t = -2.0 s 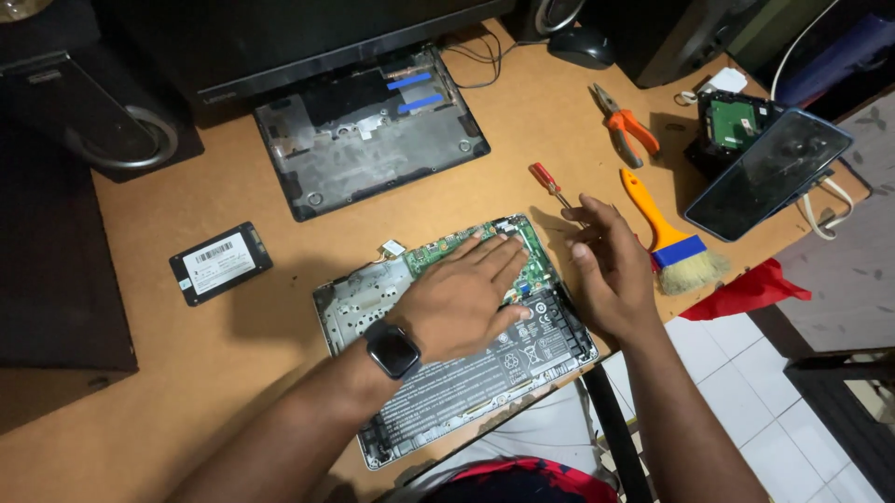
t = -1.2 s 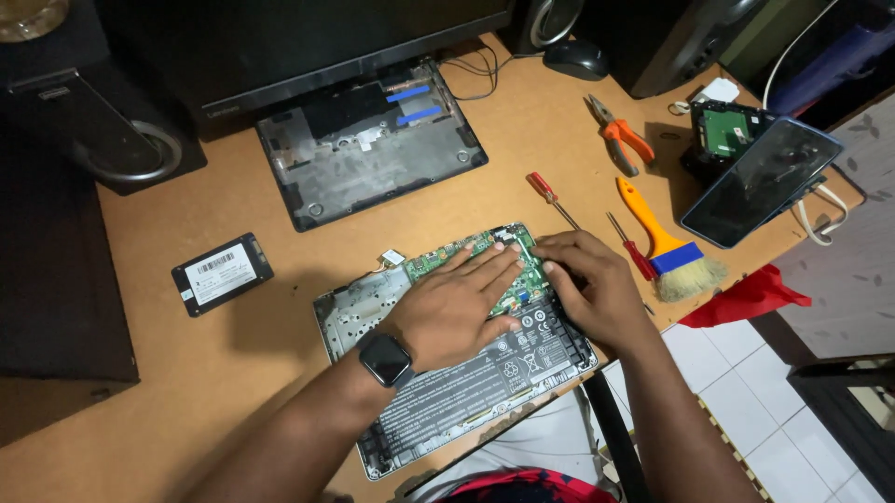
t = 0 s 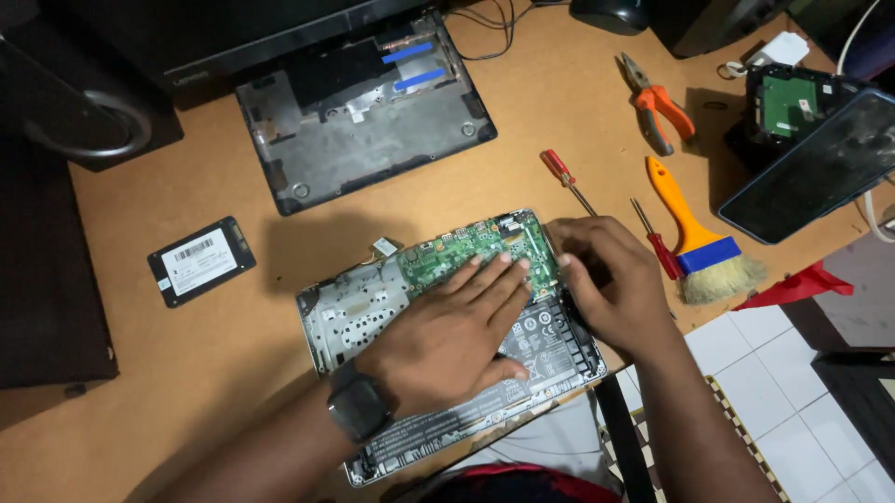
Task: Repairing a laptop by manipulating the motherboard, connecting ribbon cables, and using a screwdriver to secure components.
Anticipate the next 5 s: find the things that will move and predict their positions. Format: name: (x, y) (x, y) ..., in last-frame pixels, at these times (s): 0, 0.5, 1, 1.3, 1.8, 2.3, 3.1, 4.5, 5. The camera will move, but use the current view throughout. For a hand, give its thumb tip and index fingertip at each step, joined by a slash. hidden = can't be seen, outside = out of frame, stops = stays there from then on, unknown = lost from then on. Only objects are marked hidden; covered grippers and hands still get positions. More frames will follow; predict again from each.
left hand: (528, 371)/(529, 284) (375, 356)/(374, 282) (341, 369)/(339, 301) (382, 394)/(389, 332) (278, 375)/(300, 313) (178, 380)/(233, 341) (348, 329)/(342, 289) (378, 277)/(380, 252) (382, 277)/(379, 253)
right hand: (562, 254)/(553, 228) (589, 239)/(589, 235) (542, 277)/(553, 274) (540, 278)/(557, 276) (562, 257)/(563, 257) stops

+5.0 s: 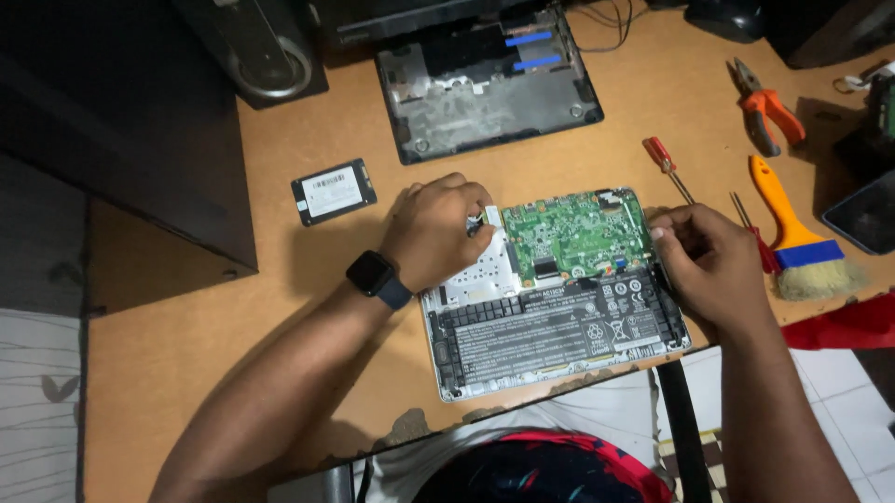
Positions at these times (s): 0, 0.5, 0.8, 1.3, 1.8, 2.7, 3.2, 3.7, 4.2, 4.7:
right hand: (659, 233)/(656, 233) (658, 233)/(657, 230) (657, 232)/(653, 227) (658, 233)/(654, 229) (656, 233)/(653, 230) (655, 233)/(651, 227) (648, 232)/(648, 220) (643, 235)/(648, 223) (639, 235)/(646, 229) (631, 232)/(651, 231)

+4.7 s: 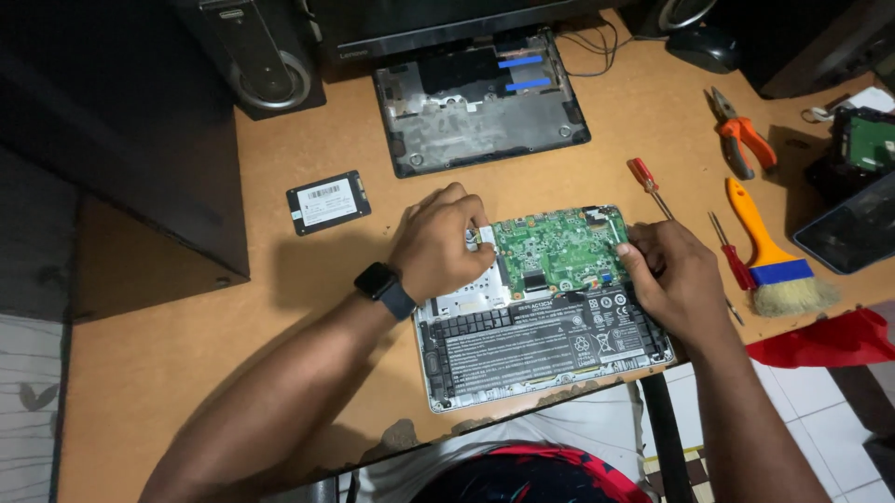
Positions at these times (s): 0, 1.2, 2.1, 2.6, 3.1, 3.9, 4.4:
long screwdriver with translucent red handle: (661, 203) (677, 206) (730, 203) (704, 271) (670, 307) (664, 296) (648, 301)
left hand: (488, 247)/(481, 228) (370, 237)/(373, 239) (365, 234)/(369, 240) (442, 288)/(439, 277) (444, 289)/(443, 278) (444, 277)/(442, 275) (438, 274)/(437, 269)
right hand: (615, 248)/(634, 247) (678, 221)/(683, 227) (714, 226)/(709, 221) (658, 281)/(666, 270) (650, 309)/(667, 302) (624, 289)/(636, 288) (617, 299)/(627, 291)

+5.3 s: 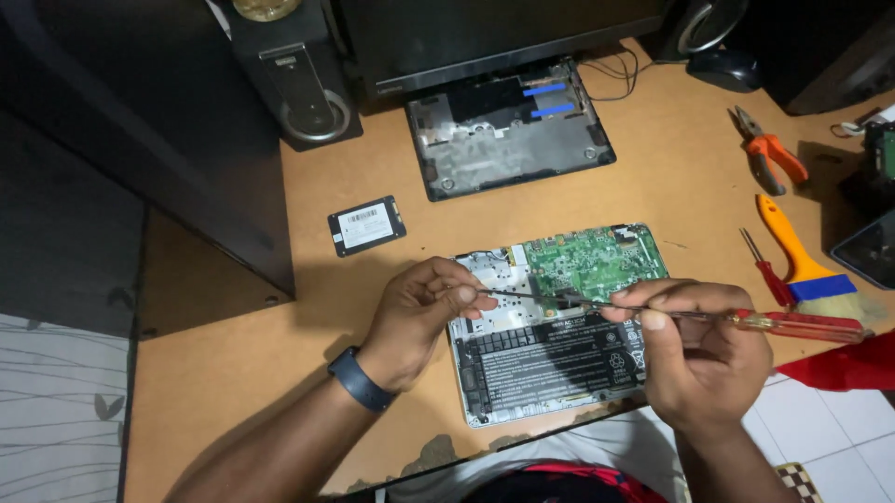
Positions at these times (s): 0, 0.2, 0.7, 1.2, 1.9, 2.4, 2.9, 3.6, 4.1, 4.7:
long screwdriver with translucent red handle: (678, 313) (681, 316) (673, 311) (587, 150) (528, 151) (525, 149) (528, 153) (529, 156) (524, 162) (524, 172)
left hand: (473, 290)/(474, 284) (469, 283)/(468, 281) (473, 288)/(476, 286) (495, 238)/(511, 226) (483, 245)/(506, 239) (493, 243)/(507, 229) (494, 243)/(504, 235) (506, 246)/(507, 235) (501, 249)/(495, 249) (503, 250)/(489, 259)
right hand: (648, 309)/(663, 306) (656, 310)/(672, 308) (624, 308)/(644, 300) (558, 175)/(571, 165) (520, 173)/(535, 165) (525, 165)/(529, 156) (524, 174)/(533, 165) (522, 175)/(524, 173) (517, 184)/(522, 178) (513, 192)/(524, 185)

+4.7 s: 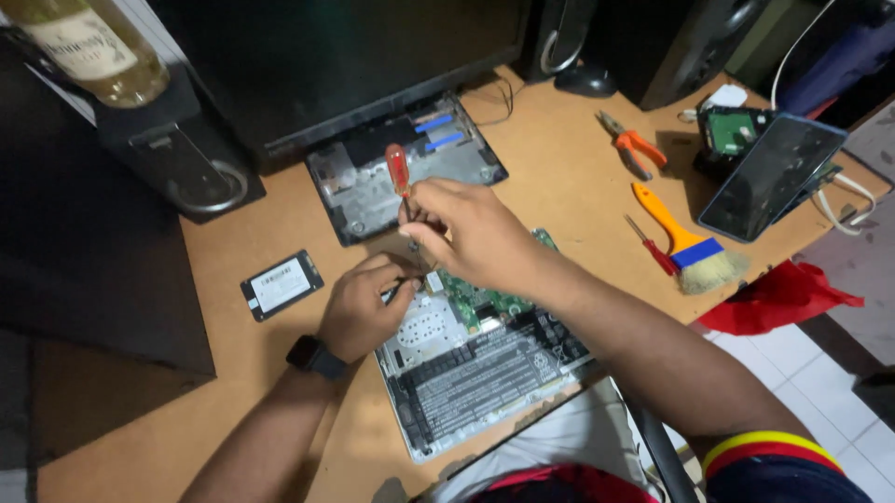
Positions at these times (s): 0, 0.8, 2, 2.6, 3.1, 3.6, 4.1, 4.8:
left hand: (418, 279)/(407, 290) (419, 284)/(396, 298) (426, 285)/(410, 290) (427, 275)/(412, 281) (413, 261)/(404, 288) (416, 262)/(413, 273) (414, 261)/(411, 276) (403, 274)/(411, 278)
right hand: (401, 226)/(410, 218) (401, 229)/(411, 221) (397, 228)/(424, 225) (394, 235)/(423, 233) (406, 221)/(403, 212) (400, 224)/(418, 220) (398, 227)/(412, 215) (404, 214)/(407, 216)

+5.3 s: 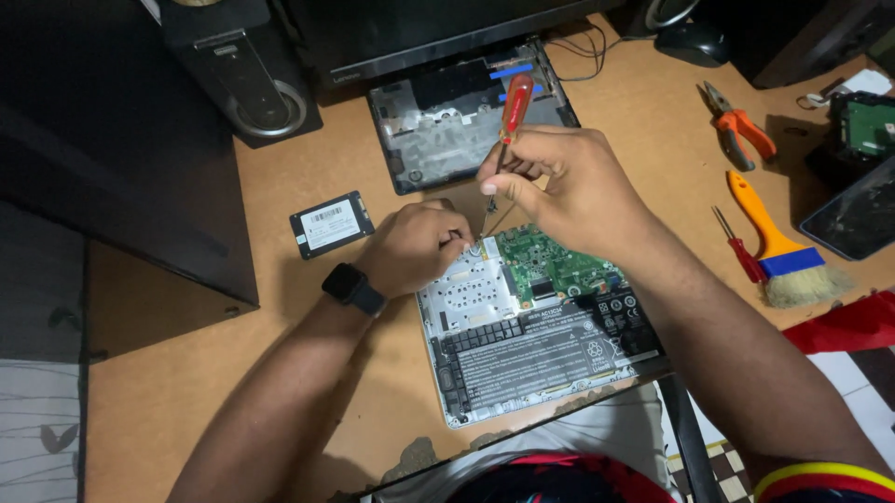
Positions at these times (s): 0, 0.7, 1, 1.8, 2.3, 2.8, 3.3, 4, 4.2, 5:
long screwdriver with translucent red handle: (501, 156) (495, 163) (499, 165) (498, 168) (496, 164) (495, 165) (496, 162) (493, 161) (502, 157) (704, 80)
left hand: (466, 236)/(455, 249) (464, 243)/(463, 251) (460, 242)/(469, 253) (460, 259)/(454, 261) (464, 253)/(457, 259) (464, 249)/(457, 257) (467, 249)/(454, 257) (465, 248)/(456, 255) (471, 248)/(450, 258) (456, 247)/(461, 258)
right hand: (482, 176)/(485, 176) (478, 181)/(478, 181) (477, 185)/(482, 181) (478, 185)/(484, 185) (475, 188)/(490, 180) (483, 186)/(478, 178) (484, 182)/(498, 176) (479, 182)/(485, 189) (483, 181)/(492, 185) (685, 79)/(689, 81)

